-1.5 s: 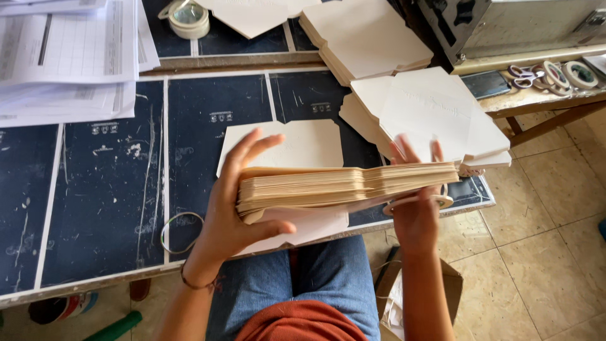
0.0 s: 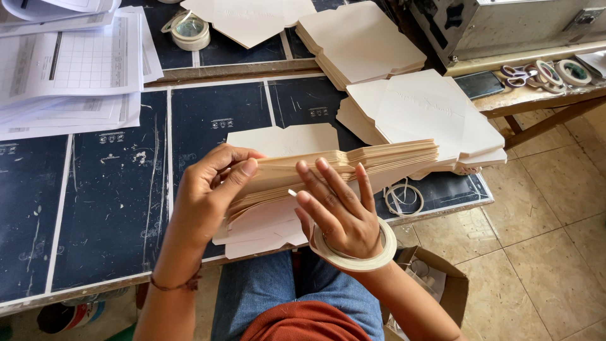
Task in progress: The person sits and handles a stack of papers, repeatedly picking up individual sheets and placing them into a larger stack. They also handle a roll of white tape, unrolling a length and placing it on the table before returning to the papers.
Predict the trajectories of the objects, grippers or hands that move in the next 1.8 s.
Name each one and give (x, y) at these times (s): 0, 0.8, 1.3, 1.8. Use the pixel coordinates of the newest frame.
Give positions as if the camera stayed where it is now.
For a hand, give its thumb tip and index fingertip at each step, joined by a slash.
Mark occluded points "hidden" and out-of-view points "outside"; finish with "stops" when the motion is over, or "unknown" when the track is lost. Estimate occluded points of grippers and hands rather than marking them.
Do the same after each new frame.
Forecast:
stack of cream die-cut cards: (327, 170) (329, 167) (312, 158) (304, 144)
stack of printed cream cards: hidden (334, 202) (326, 241) (339, 243)
roll of white tape: (355, 248) (351, 259) (372, 306) (406, 308)
left hand: (253, 171)/(267, 169) (248, 172)/(275, 162) (261, 150)/(252, 154) (256, 120)/(240, 128)
right hand: (300, 209)/(298, 197) (306, 221)/(299, 215) (302, 291)/(297, 286) (356, 335)/(349, 300)

